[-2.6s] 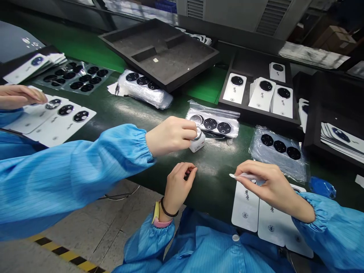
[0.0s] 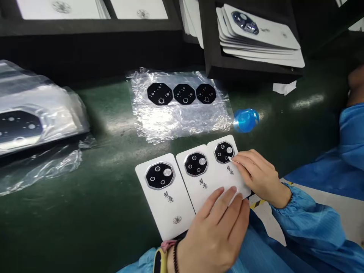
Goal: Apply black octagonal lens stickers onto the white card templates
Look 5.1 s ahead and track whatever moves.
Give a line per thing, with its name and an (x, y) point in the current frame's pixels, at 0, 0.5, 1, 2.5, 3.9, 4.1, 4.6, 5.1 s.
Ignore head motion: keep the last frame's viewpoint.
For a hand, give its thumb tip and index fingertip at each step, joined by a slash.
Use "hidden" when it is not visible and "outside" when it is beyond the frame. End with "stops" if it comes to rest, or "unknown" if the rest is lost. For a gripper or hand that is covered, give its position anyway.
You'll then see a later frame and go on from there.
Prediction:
white cleaning wipe: (231, 159) (227, 157) (227, 157) (216, 152) (233, 153) (227, 154) (225, 155) (197, 175)
left hand: (238, 226)/(246, 209) (233, 205)/(238, 189) (233, 204)/(237, 189) (232, 203)/(235, 187) (235, 196)/(238, 186) (235, 196)/(238, 186) (233, 201)/(237, 187) (208, 218)/(214, 200)
right hand: (236, 160)/(230, 162) (233, 160)/(224, 162) (233, 162)/(225, 159) (222, 156)/(217, 155) (240, 153)/(233, 154) (236, 154)/(228, 156) (234, 156)/(225, 157) (206, 175)/(197, 177)

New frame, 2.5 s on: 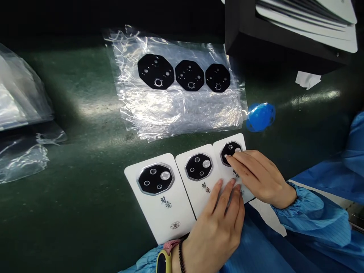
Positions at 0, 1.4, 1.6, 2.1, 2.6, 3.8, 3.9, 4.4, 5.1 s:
white cleaning wipe: (226, 156) (245, 157) (238, 157) (236, 160) (202, 184) (185, 176) (183, 176) (181, 177) (147, 203)
left hand: (240, 215)/(242, 194) (244, 208)/(244, 193) (243, 208)/(244, 193) (242, 214)/(244, 195) (213, 234)/(219, 210) (202, 235)/(212, 210) (202, 234)/(211, 211) (203, 233)/(212, 210) (200, 233)/(212, 215)
right hand: (234, 162)/(227, 159) (252, 158)/(245, 159) (249, 159)/(238, 160) (247, 162)/(236, 162) (213, 185)/(202, 186) (194, 180)/(185, 179) (192, 181)/(183, 178) (188, 189)/(181, 182) (158, 205)/(148, 207)

